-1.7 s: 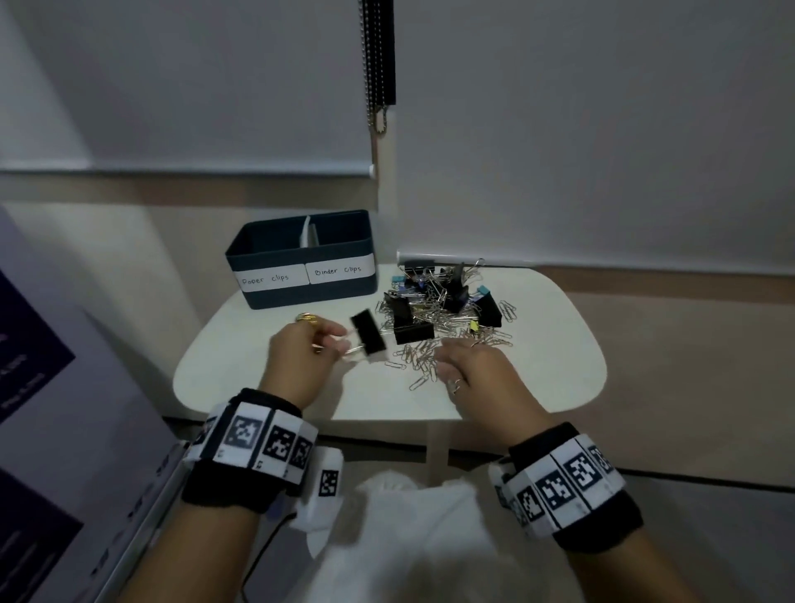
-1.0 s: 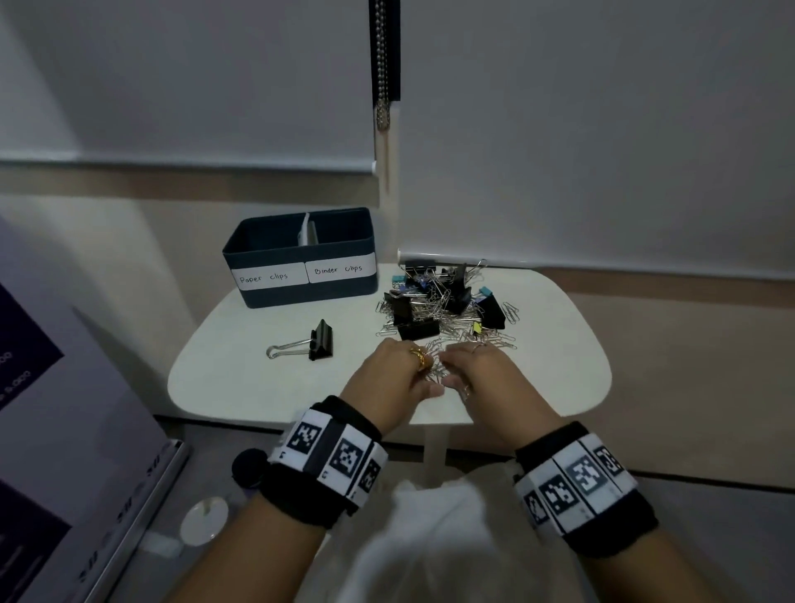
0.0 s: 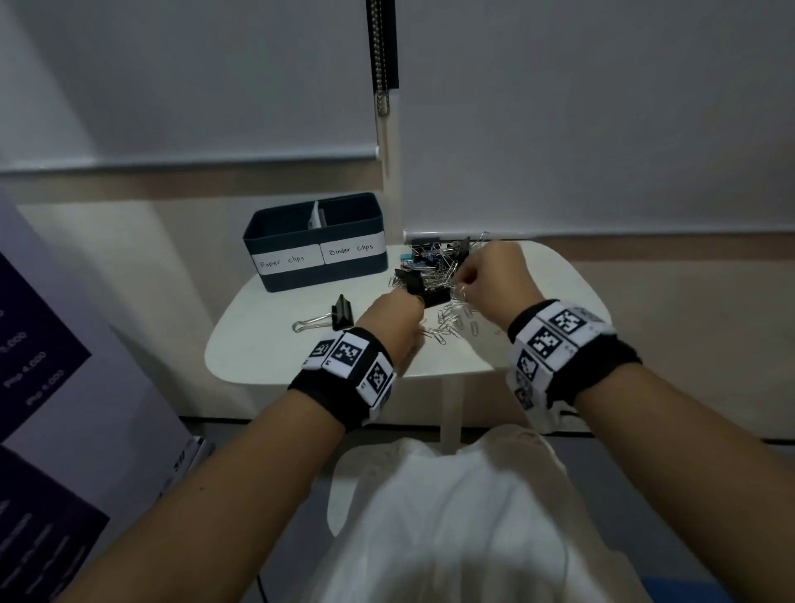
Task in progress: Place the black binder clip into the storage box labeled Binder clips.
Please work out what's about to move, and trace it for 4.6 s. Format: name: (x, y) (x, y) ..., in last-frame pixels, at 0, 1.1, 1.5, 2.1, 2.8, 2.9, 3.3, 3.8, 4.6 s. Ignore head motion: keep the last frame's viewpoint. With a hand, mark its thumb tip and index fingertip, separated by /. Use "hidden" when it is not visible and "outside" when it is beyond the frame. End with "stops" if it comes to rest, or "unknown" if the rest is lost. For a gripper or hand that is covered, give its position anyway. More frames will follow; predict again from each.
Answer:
left hand: (419, 318)/(410, 320) (320, 238)/(319, 212) (431, 330)/(422, 323) (408, 326)/(418, 319) (314, 221)/(311, 223) (289, 202)/(284, 205) (286, 217)/(283, 217) (421, 311)/(432, 295) (430, 342)/(442, 315)
right hand: (458, 283)/(452, 282) (378, 228)/(369, 226) (444, 344)/(464, 337) (466, 322)/(450, 309) (406, 217)/(395, 228) (361, 187)/(352, 205) (298, 214)/(305, 207) (486, 286)/(466, 290) (480, 342)/(491, 330)

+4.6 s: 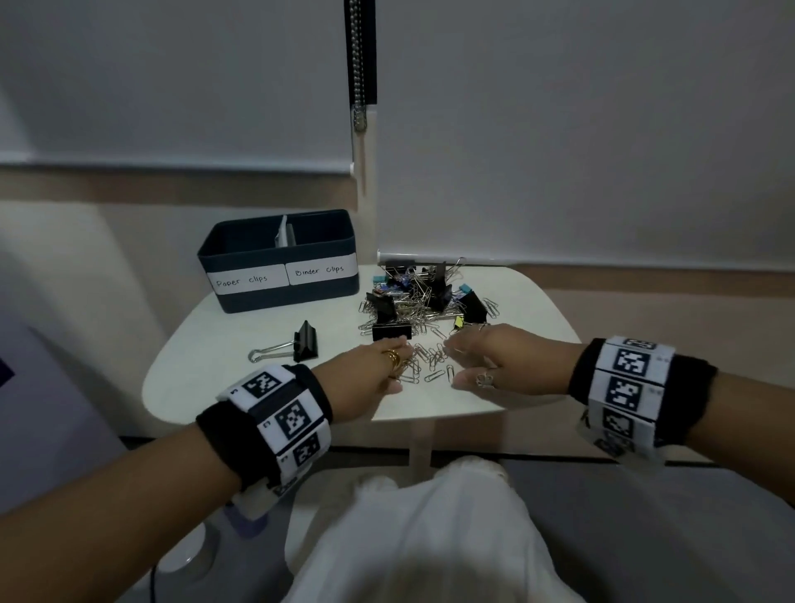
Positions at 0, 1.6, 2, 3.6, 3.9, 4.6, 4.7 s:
left hand: (398, 377)/(413, 346) (260, 226)/(237, 242) (227, 254)/(223, 246) unknown
right hand: (452, 381)/(464, 365) (303, 211)/(316, 231) (250, 231)/(265, 223) (420, 347)/(420, 352) (380, 239)/(390, 257) (328, 237)/(332, 238) (380, 277)/(384, 291)

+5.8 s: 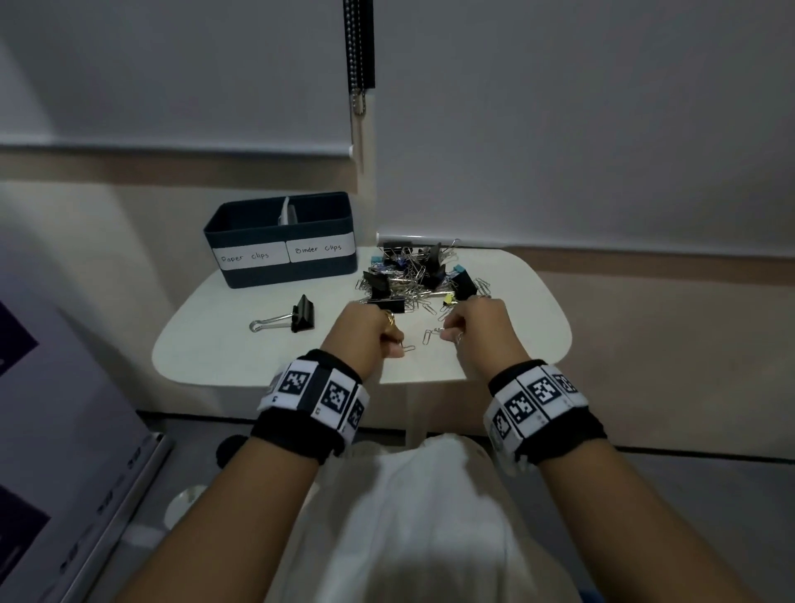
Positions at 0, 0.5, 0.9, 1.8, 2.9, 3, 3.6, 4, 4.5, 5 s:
left hand: (394, 343)/(396, 333) (401, 343)/(391, 337) (311, 238)/(295, 248) (316, 242)/(329, 238) (322, 442)/(368, 397) (330, 446)/(370, 403) (253, 213)/(257, 203) (237, 201)/(236, 198) (274, 185)/(279, 173) (395, 312)/(395, 296)
right hand: (445, 328)/(448, 328) (455, 332)/(452, 332) (348, 222)/(357, 231) (393, 261)/(384, 264) (472, 428)/(420, 381) (472, 438)/(424, 394) (354, 267)/(350, 253) (254, 216)/(256, 206) (323, 197)/(313, 188) (471, 289)/(457, 277)

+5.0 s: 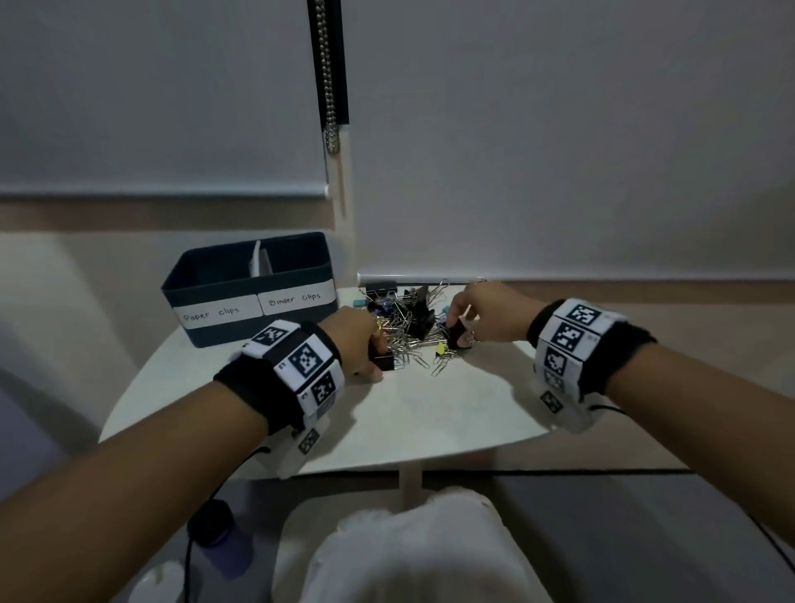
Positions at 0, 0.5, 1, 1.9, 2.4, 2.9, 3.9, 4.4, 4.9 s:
large black binder clip: (383, 361) (371, 336) (280, 363) (188, 412) stops
large black binder clip: (456, 333) (460, 328) (437, 304) (295, 364) (289, 371) stops
left hand: (385, 372)/(383, 351) (362, 368)/(366, 347) (298, 363)/(300, 335) (302, 385)/(302, 360) (360, 388)/(375, 367) (368, 370)/(370, 374) (219, 258)/(212, 252) (361, 380)/(353, 365) (363, 374)/(366, 379)
right hand: (465, 338)/(448, 325) (460, 314)/(463, 327) (429, 286)/(433, 302) (417, 324)/(416, 326) (456, 344)/(447, 346) (461, 333)/(452, 328) (226, 260)/(230, 253) (404, 341)/(392, 354) (401, 361)/(406, 362)

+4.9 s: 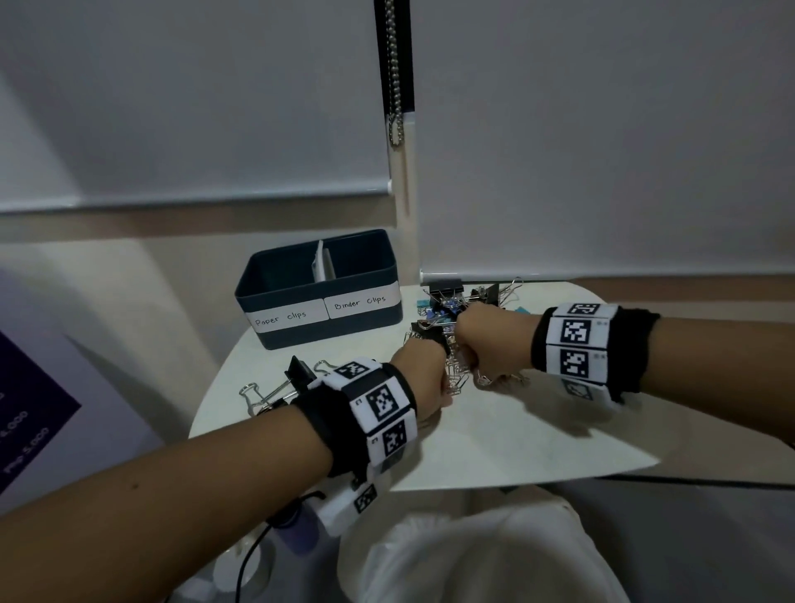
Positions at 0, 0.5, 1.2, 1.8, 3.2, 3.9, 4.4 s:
black binder clip: (432, 336) (432, 336) (432, 336) (441, 334) hidden (374, 347) (374, 347)
left hand: (435, 384)/(440, 392) (344, 287)/(340, 285) (341, 261)/(340, 280) (449, 351)/(444, 337) (444, 383)/(434, 372) (444, 389)/(433, 378) (305, 270)/(298, 279)
right hand: (475, 371)/(480, 372) (392, 265)/(395, 265) (380, 260)/(381, 260) (529, 345)/(495, 350) (482, 391)/(461, 373) (481, 342)/(470, 347) (329, 255)/(332, 265)

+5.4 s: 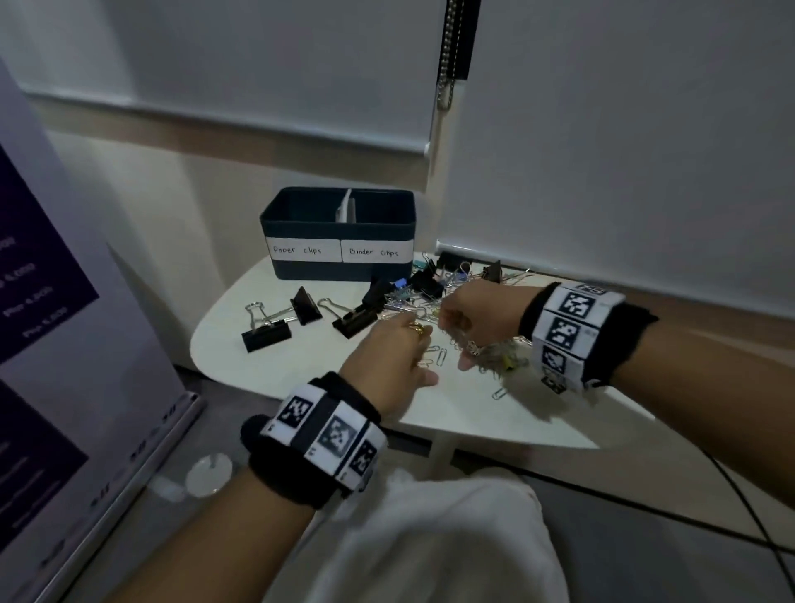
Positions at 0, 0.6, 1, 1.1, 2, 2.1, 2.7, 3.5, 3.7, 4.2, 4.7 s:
bunch of silver paper clips: hidden hidden hidden hidden hidden hidden hidden (504, 327) (495, 292) (376, 212) hidden
left hand: (437, 371)/(424, 344) (407, 353)/(416, 352) (403, 338)/(401, 338) (390, 329)/(385, 333) (391, 268)/(400, 259) (410, 318)/(408, 315) (479, 361)/(458, 358) (443, 353)/(428, 347) (436, 353)/(425, 347) (347, 259)/(337, 261) (302, 189)/(285, 194)
right hand: (460, 352)/(446, 331) (475, 326)/(461, 335) (447, 300)/(445, 305) (420, 257)/(419, 260) (483, 251)/(480, 251) (539, 294)/(536, 295) (496, 344)/(498, 326) (513, 317)/(513, 314) (499, 294)/(510, 296) (377, 205)/(388, 211) (317, 198)/(326, 195)

